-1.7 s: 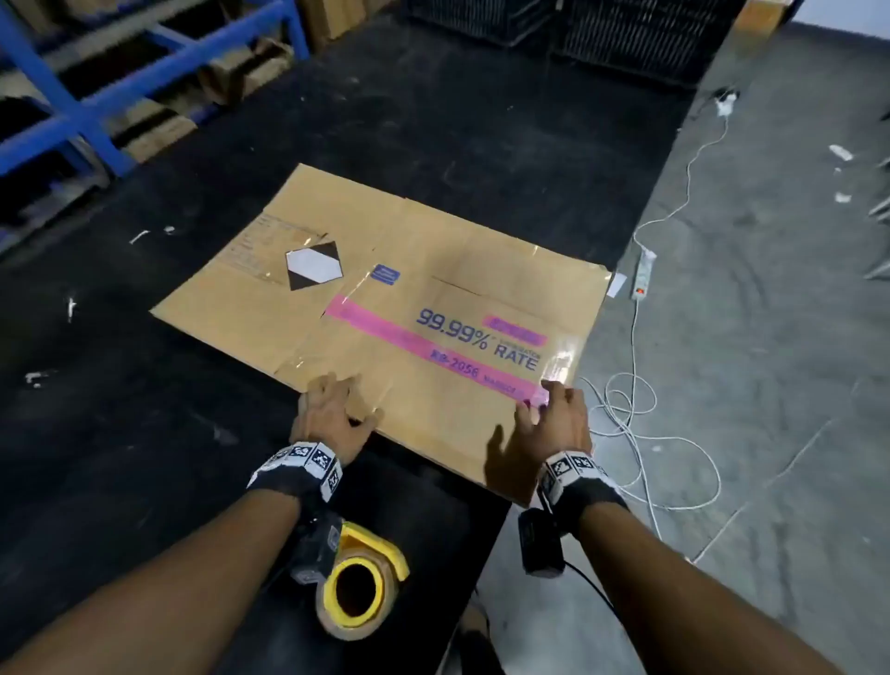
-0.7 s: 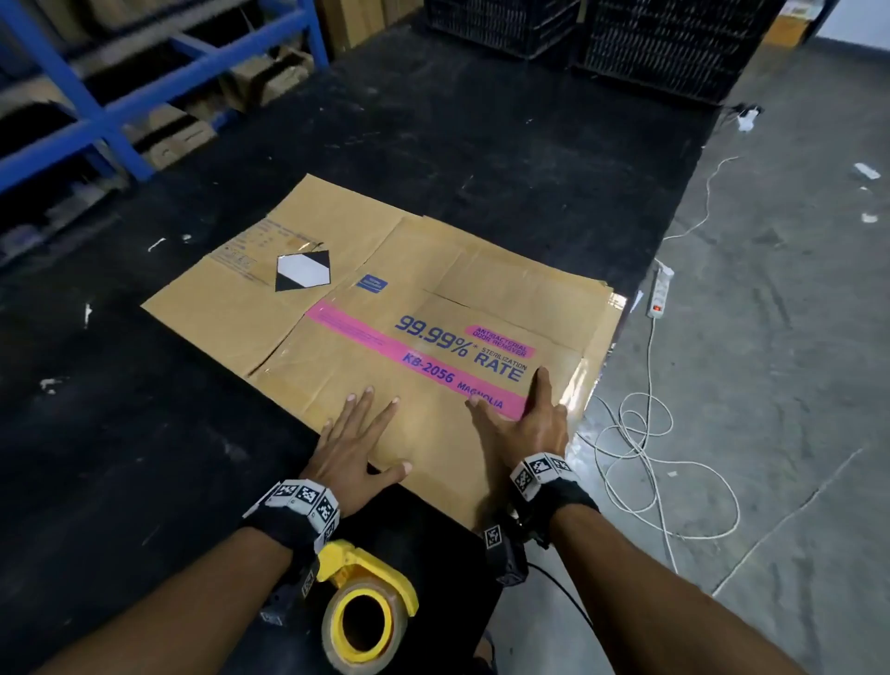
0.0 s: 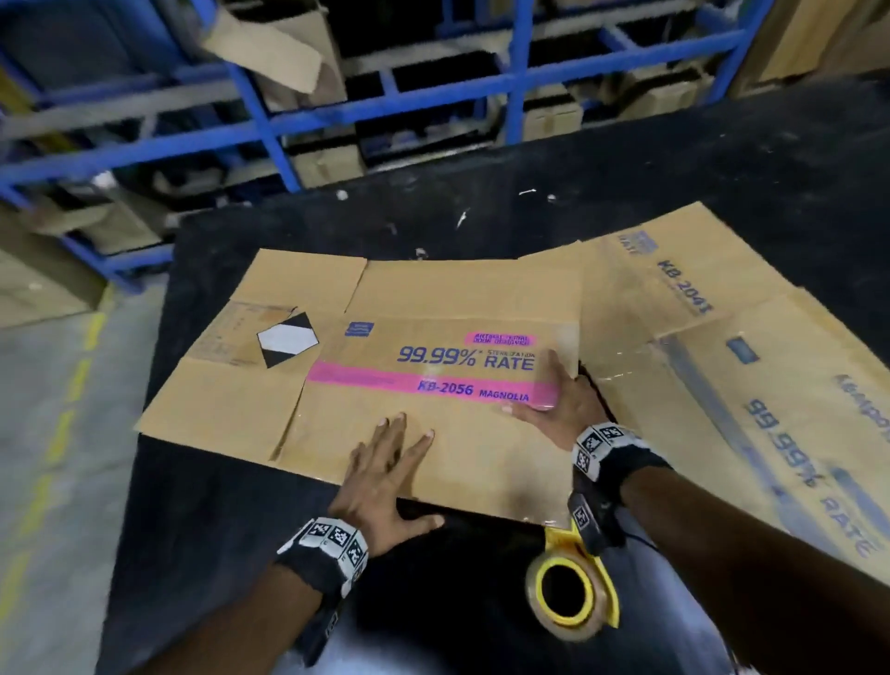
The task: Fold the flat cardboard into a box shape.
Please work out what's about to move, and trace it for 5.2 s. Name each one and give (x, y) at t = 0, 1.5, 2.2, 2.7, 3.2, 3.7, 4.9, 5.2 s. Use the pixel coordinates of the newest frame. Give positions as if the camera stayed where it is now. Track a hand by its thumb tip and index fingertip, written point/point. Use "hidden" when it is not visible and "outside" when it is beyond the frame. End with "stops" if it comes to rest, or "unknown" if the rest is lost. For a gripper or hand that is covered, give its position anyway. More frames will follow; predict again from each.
cardboard box with pink stripe: (375, 369) (235, 424) (194, 361) (194, 371) (153, 384) (146, 388) (326, 380) (316, 386)
left hand: (440, 518)/(428, 431) (230, 508)/(260, 442) (106, 535)/(110, 439) (109, 518)/(58, 443) (60, 566)/(5, 497) (30, 577)/outside (208, 581)/(154, 546) (316, 503)/(284, 436)
right hand: (498, 401)/(541, 350) (424, 447)/(386, 394) (348, 406)/(292, 339) (306, 439)/(352, 322) (319, 452)/(334, 337) (356, 442)/(395, 320) (389, 455)/(411, 437) (399, 449)/(415, 443)

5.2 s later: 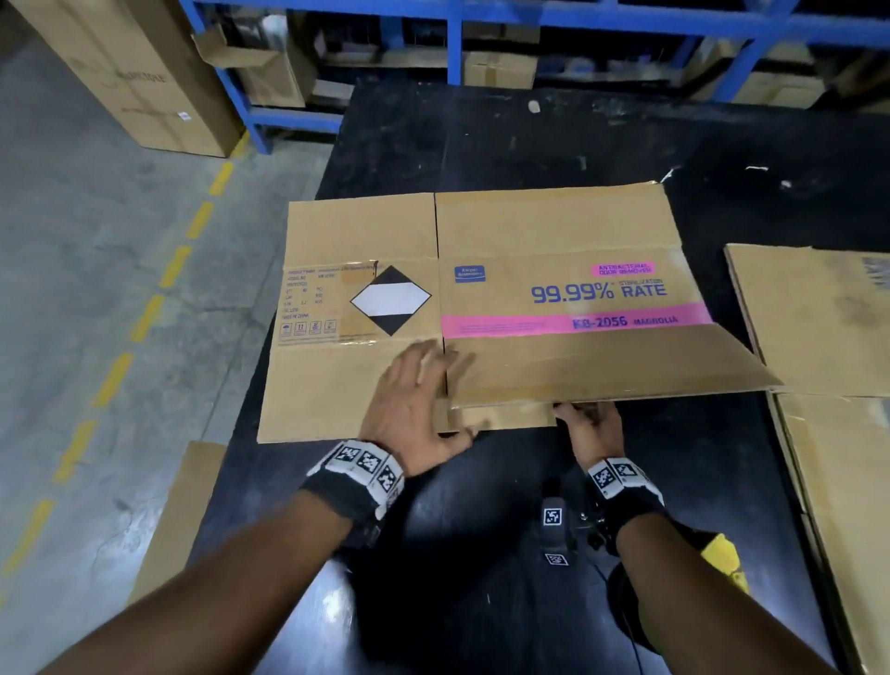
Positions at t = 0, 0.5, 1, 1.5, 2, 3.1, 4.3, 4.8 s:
cardboard box with pink stripe: (494, 309) (496, 311) (529, 264) (436, 233) (455, 232) (446, 223) (454, 181) (423, 4)
left hand: (475, 430)/(455, 349) (515, 399)/(577, 358) (460, 337)/(554, 289) (311, 316)/(351, 244) (321, 342)/(272, 241) (514, 356)/(509, 268) (470, 164)/(471, 67) outside
right hand: (549, 406)/(563, 405) (651, 431)/(681, 409) (746, 339)/(755, 273) (666, 299)/(646, 206) (631, 322)/(670, 239) (628, 345)/(735, 223) (579, 411)/(568, 353) (670, 304)/(669, 289)

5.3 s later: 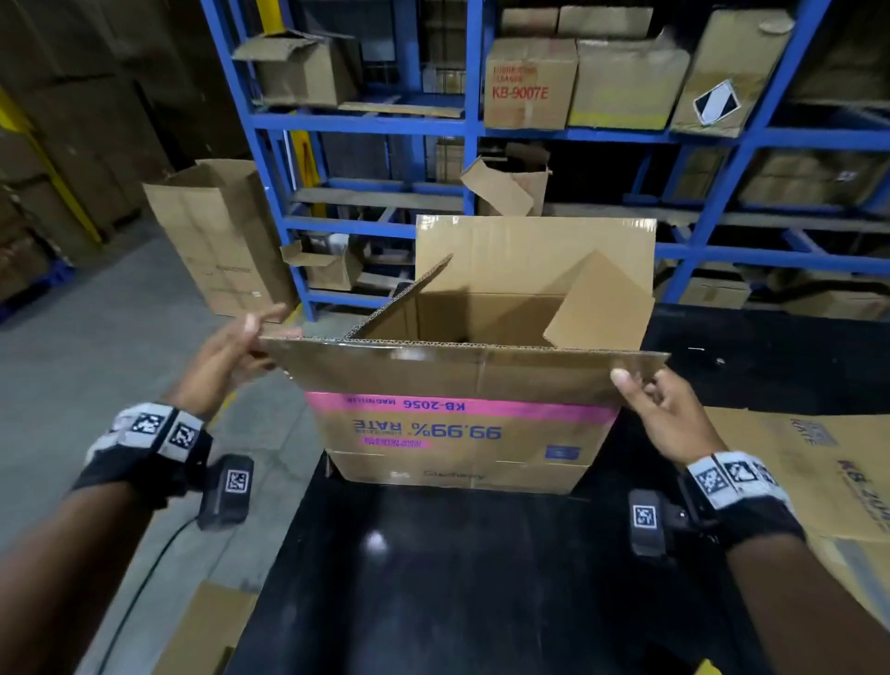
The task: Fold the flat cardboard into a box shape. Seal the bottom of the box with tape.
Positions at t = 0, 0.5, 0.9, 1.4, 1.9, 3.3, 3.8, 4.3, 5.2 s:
cardboard box with pink stripe: (466, 369) (478, 362) (506, 393) (506, 385) (505, 401) (498, 430) (494, 448) (488, 445) (480, 509)
left hand: (267, 319)/(297, 314) (333, 342)/(338, 353) (353, 388)/(366, 409) (392, 363)/(367, 355) (397, 393)/(349, 345) (398, 442)/(371, 382) (399, 439)/(342, 362) (391, 417)/(363, 359) (391, 478)/(359, 406)
right hand: (616, 375)/(615, 381) (614, 368)/(613, 363) (680, 405)/(668, 426) (643, 392)/(742, 344) (629, 432)/(687, 378) (620, 318)/(660, 251) (628, 374)/(630, 341) (601, 432)/(630, 378) (591, 501)/(627, 439)

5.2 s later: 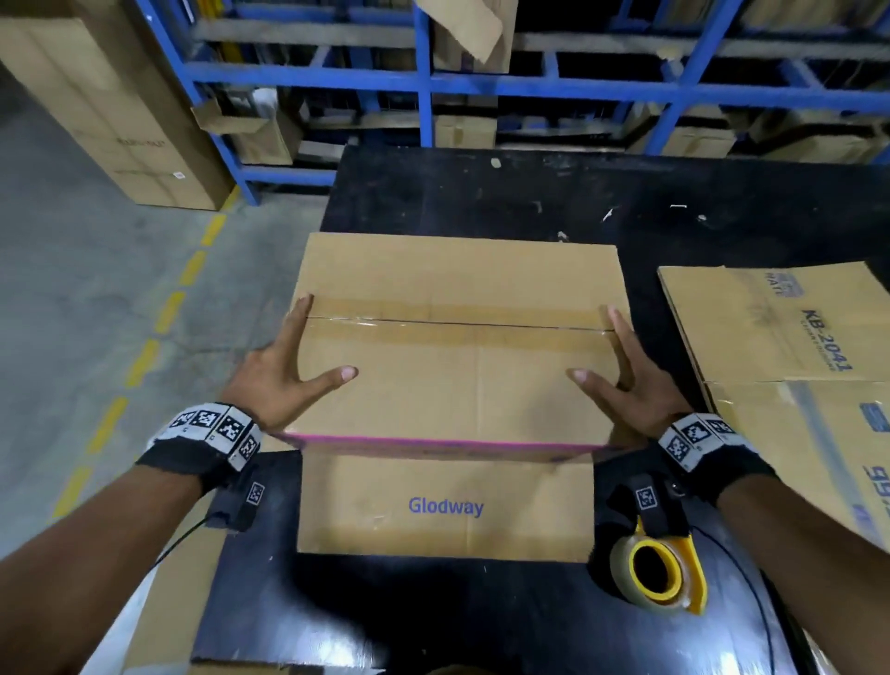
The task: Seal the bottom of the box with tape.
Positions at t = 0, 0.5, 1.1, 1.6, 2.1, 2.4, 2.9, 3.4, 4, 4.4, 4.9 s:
cardboard box with pink stripe: (456, 390) (431, 407) (418, 322) (416, 391) (382, 436) (414, 374) (487, 248) (469, 334) (490, 302) (480, 332) (430, 342)
left hand: (355, 368)/(308, 292) (337, 391)/(295, 328) (274, 361)/(211, 286) (301, 370)/(248, 302) (279, 408)/(228, 350) (305, 336)/(254, 284) (349, 212)/(280, 144) (374, 266)/(319, 202) (366, 248)/(311, 194) (371, 285)/(319, 232) (312, 297)/(262, 243)
right hand: (573, 371)/(614, 304) (526, 386)/(565, 330) (532, 325)/(604, 218) (531, 365)/(577, 298) (485, 406)/(524, 341) (535, 320)/(562, 271) (657, 202)/(701, 139) (620, 302)/(650, 256) (644, 243)/(678, 191) (622, 291)/(652, 243) (563, 299)/(597, 250)

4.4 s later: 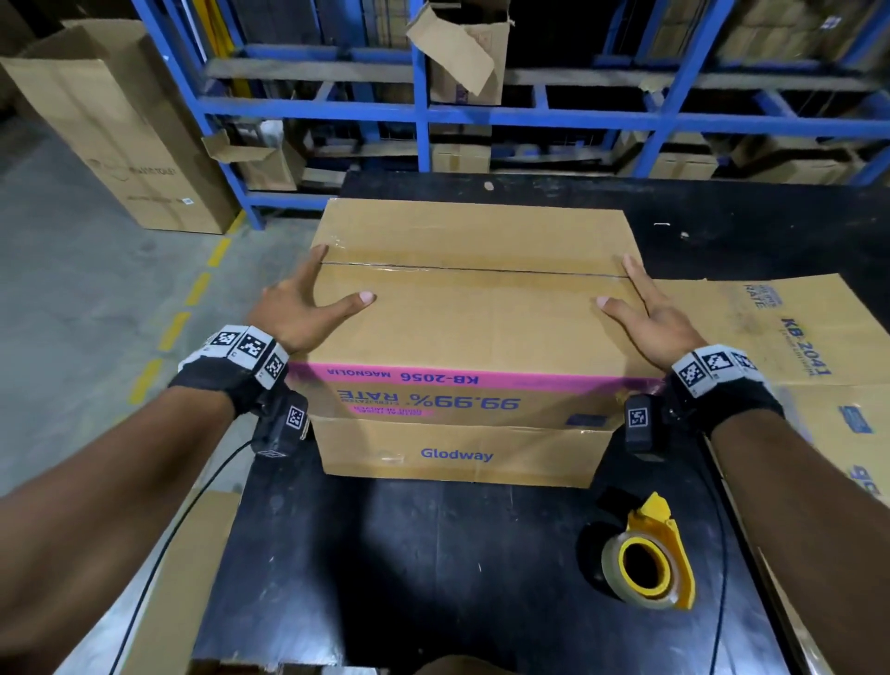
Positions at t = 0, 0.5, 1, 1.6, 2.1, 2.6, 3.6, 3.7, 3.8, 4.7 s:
cardboard box with pink stripe: (470, 334) (423, 344) (414, 386) (452, 422) (432, 420) (423, 420) (436, 412) (436, 412) (435, 415) (421, 408)
yellow tape dispenser: (648, 558) (648, 558) (648, 558) (648, 558) (648, 558) (648, 558) (660, 530) (669, 504) (687, 465) (383, 293)
left hand: (369, 290)/(322, 244) (315, 302)/(270, 254) (325, 330)/(280, 274) (365, 385)/(320, 333) (346, 391)/(334, 348) (437, 401)/(423, 355) (474, 402)/(469, 359) (475, 402)/(469, 360) (476, 402)/(471, 360) (404, 412)/(366, 353)
right hand: (599, 294)/(625, 251) (545, 303)/(576, 259) (538, 350)/(567, 309) (559, 378)/(588, 334) (532, 384)/(562, 341) (511, 397)/(530, 345) (641, 536)/(669, 517) (645, 511)/(674, 495) (653, 473)/(681, 453) (431, 350)/(446, 311)

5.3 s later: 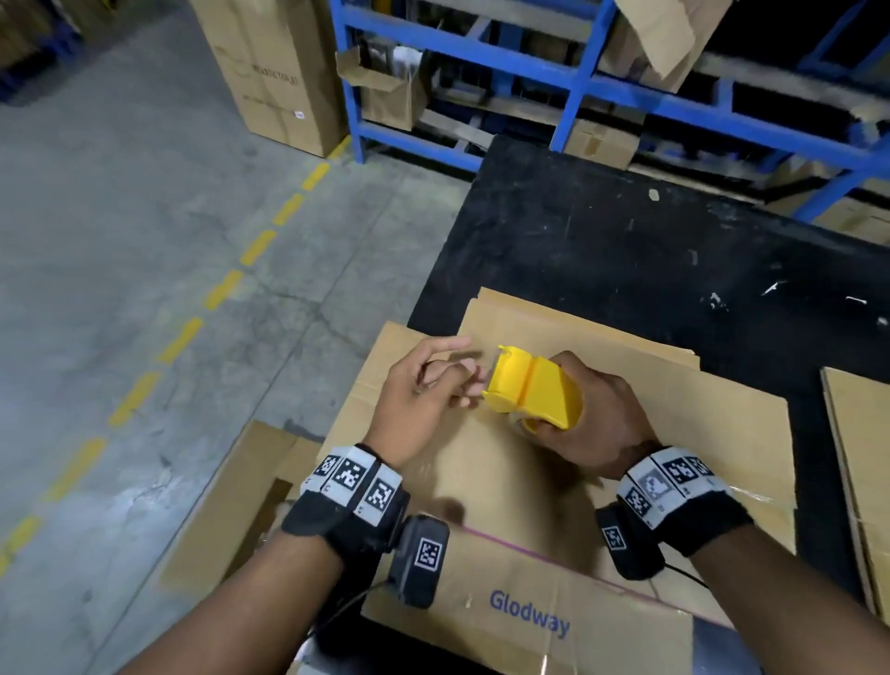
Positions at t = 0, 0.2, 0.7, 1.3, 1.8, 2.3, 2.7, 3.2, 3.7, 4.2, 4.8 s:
cardboard box with pink stripe: (556, 480) (556, 480) (556, 480) (556, 480) (556, 480) (556, 480) (556, 480) (563, 460) (579, 469) (578, 479) (597, 486)
yellow tape dispenser: (533, 390) (529, 388) (516, 386) (490, 371) (490, 379) (485, 373) (478, 373) (476, 377) (650, 431) (718, 454) (885, 522)
left hand: (462, 370)/(467, 347) (468, 366)/(472, 347) (468, 375)/(468, 352) (440, 359)/(431, 341) (427, 367)/(414, 351) (423, 369)/(413, 351) (432, 387)/(424, 374) (463, 438)/(467, 353) (462, 437)/(464, 351) (569, 485)/(569, 382) (689, 528)/(683, 417)
right hand: (524, 421)/(547, 375) (524, 422)/(547, 375) (518, 421)/(538, 368) (506, 405)/(498, 325) (509, 414)/(502, 340) (497, 406)/(493, 340) (494, 407)/(486, 350) (492, 408)/(476, 345) (663, 485)/(630, 397) (685, 480)/(654, 397) (806, 531)/(772, 446)

